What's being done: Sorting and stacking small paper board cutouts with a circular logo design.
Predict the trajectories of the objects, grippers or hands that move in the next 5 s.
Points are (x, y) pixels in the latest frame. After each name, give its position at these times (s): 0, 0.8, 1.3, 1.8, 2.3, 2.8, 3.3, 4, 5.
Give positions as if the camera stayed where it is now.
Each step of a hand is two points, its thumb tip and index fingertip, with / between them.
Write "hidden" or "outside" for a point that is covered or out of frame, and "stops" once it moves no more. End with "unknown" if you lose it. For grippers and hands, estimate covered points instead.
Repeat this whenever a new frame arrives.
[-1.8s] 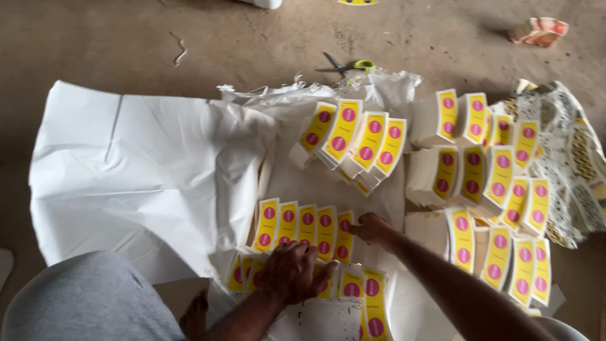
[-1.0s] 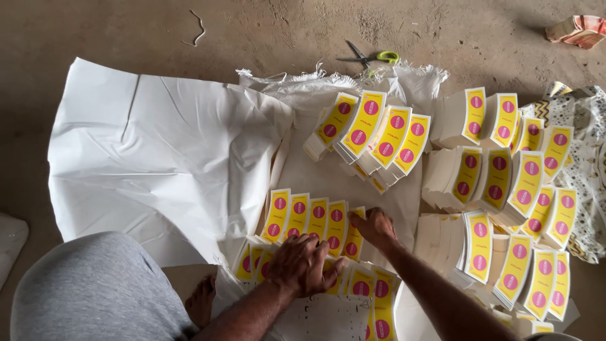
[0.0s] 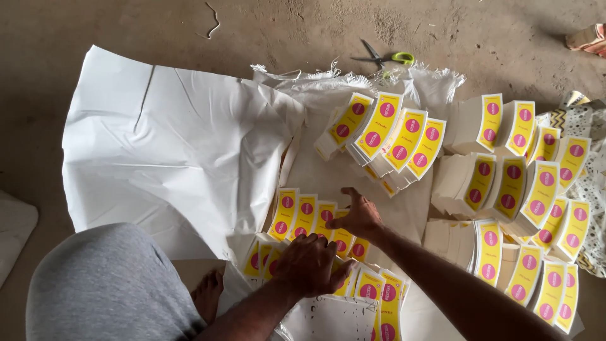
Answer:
bundle of yellow logo cutouts: (320, 219) (313, 234) (315, 228) (313, 229) (311, 224) (298, 224) (300, 213) hidden (381, 264)
left hand: (350, 266)/(331, 252) (352, 272)/(331, 263) (356, 276)/(333, 267) (356, 273)/(334, 267) (361, 272)/(338, 268) (358, 270)/(341, 261) (355, 271)/(334, 262) (384, 245)/(380, 135) (357, 230)/(348, 216)
right hand: (329, 226)/(341, 197) (322, 241)/(319, 233) (313, 225)/(318, 219) (312, 216)/(328, 202) (310, 216)/(325, 206) (289, 208)/(306, 196) (303, 200)/(324, 184) (527, 259)/(590, 254) (386, 198)/(389, 215)

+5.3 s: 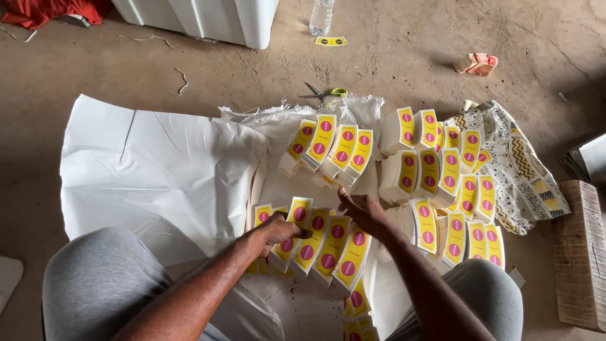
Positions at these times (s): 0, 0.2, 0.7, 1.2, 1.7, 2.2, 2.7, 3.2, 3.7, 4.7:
bundle of yellow logo cutouts: (322, 242) (322, 241) (336, 218) (334, 211) (343, 195) (335, 197) (333, 202) (327, 200) (333, 203) (325, 209)
left hand: (310, 235)/(289, 224) (309, 234)/(291, 226) (322, 215)/(318, 204) (325, 206)/(319, 205) (330, 186)/(329, 180) (304, 165)/(315, 173) (329, 175)/(339, 189) (320, 186)/(318, 194) (328, 175)/(318, 189) (310, 170)/(322, 176)
right hand: (344, 193)/(345, 213) (361, 220)/(358, 232) (362, 214)/(360, 210) (342, 215)/(353, 216) (360, 201)/(364, 194) (346, 192)/(344, 184) (328, 200)/(363, 178) (335, 191)/(347, 207) (341, 189)/(344, 214) (314, 207)/(329, 192)

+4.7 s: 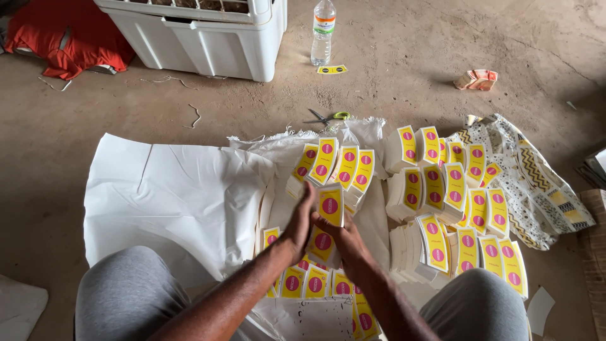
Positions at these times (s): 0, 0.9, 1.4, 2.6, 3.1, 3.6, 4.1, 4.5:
bundle of yellow logo cutouts: (327, 223) (288, 150) (304, 144) (302, 141) (307, 134) stops
left hand: (308, 186)/(323, 190) (293, 146)/(296, 143) (306, 144)/(307, 152) (307, 140)/(305, 144) (318, 211)/(305, 202) (316, 241)/(313, 212) (315, 241)/(314, 212) (308, 243)/(307, 215)
right hand: (313, 221)/(331, 205) (327, 239)/(347, 228) (322, 243)/(340, 229) (316, 237)/(336, 238) (318, 236)/(335, 239) (334, 233)/(348, 230) (335, 234)/(348, 233) (333, 232)/(343, 232)

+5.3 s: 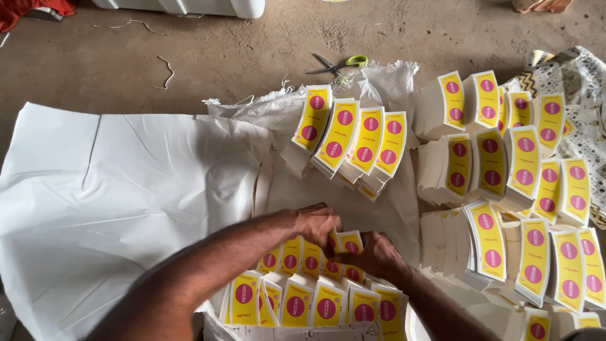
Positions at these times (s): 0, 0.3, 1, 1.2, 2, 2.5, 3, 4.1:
thick bundle of yellow logo cutouts: (343, 248) (346, 253) (357, 213) (354, 209) (345, 228) (337, 239) (316, 227) (372, 229)
left hand: (330, 262)/(327, 243) (326, 254)/(327, 238) (341, 224)/(343, 207) (339, 223)/(344, 214) (319, 226)/(304, 198) (320, 245)/(298, 249) (313, 240)/(302, 246) (299, 256)/(289, 236)
right hand: (336, 260)/(343, 249) (338, 261)/(358, 260) (350, 222)/(356, 215) (346, 217)/(357, 208) (350, 230)/(356, 231) (337, 232)/(339, 239) (318, 245)/(337, 236) (378, 243)/(382, 212)

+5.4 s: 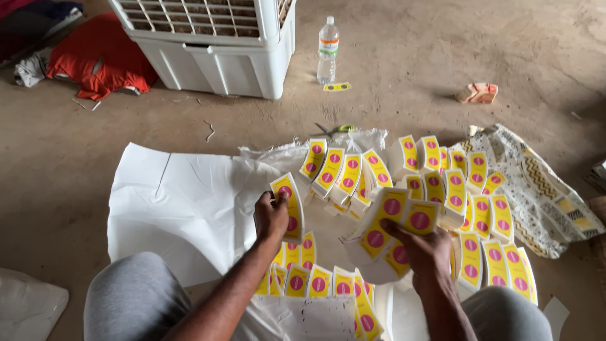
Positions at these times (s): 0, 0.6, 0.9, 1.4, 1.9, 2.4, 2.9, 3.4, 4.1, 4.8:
thick bundle of yellow logo cutouts: (398, 232) (416, 206) (431, 196) (455, 193) (458, 187) (404, 204) (321, 258) (309, 297) (300, 286) (310, 291)
thin stack of yellow logo cutouts: (288, 207) (313, 165) (310, 163) (307, 179) stops
tall stack of yellow logo cutouts: (377, 170) (377, 170) (377, 170) (377, 176) (366, 175) (364, 192) stops
left hand: (284, 189)/(281, 198) (318, 153)/(309, 155) (324, 143)/(312, 143) (406, 186)/(394, 180) (379, 204)/(371, 194) (376, 192)/(382, 198) (317, 265)/(316, 244) (306, 299)/(300, 267) (303, 280)/(295, 296) (277, 245)/(295, 255)
right hand: (387, 227)/(395, 218) (407, 205)/(416, 199) (420, 198)/(430, 192) (440, 192)/(455, 188) (440, 187)/(458, 182) (397, 199)/(400, 196) (322, 266)/(327, 257) (312, 308)/(324, 294) (306, 290)/(317, 288) (347, 266)/(336, 274)

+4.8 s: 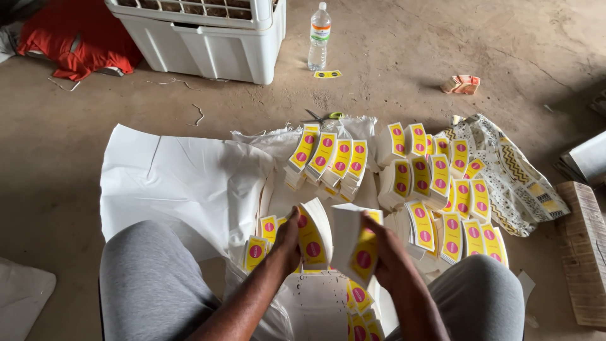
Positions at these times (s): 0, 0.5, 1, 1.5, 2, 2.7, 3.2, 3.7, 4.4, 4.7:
thick bundle of yellow logo cutouts: (336, 242) (330, 237) (327, 231) (520, 158) (482, 167) (465, 171) (457, 166) stops
left hand: (294, 208)/(309, 217) (299, 201)/(332, 213) (307, 196)/(332, 208) (356, 275)/(345, 238) (364, 282)/(352, 246) (367, 279)/(354, 243) (369, 277)/(351, 242) (294, 250)/(282, 260) (295, 247)/(277, 238) (295, 245)/(277, 236)
right hand: (368, 214)/(356, 225) (321, 222)/(343, 206) (323, 212)/(320, 216) (525, 138)/(515, 144) (482, 154)/(480, 163) (462, 156)/(467, 175) (383, 194)/(385, 201) (306, 234)/(317, 233) (301, 241)/(311, 237) (298, 237)/(306, 237)

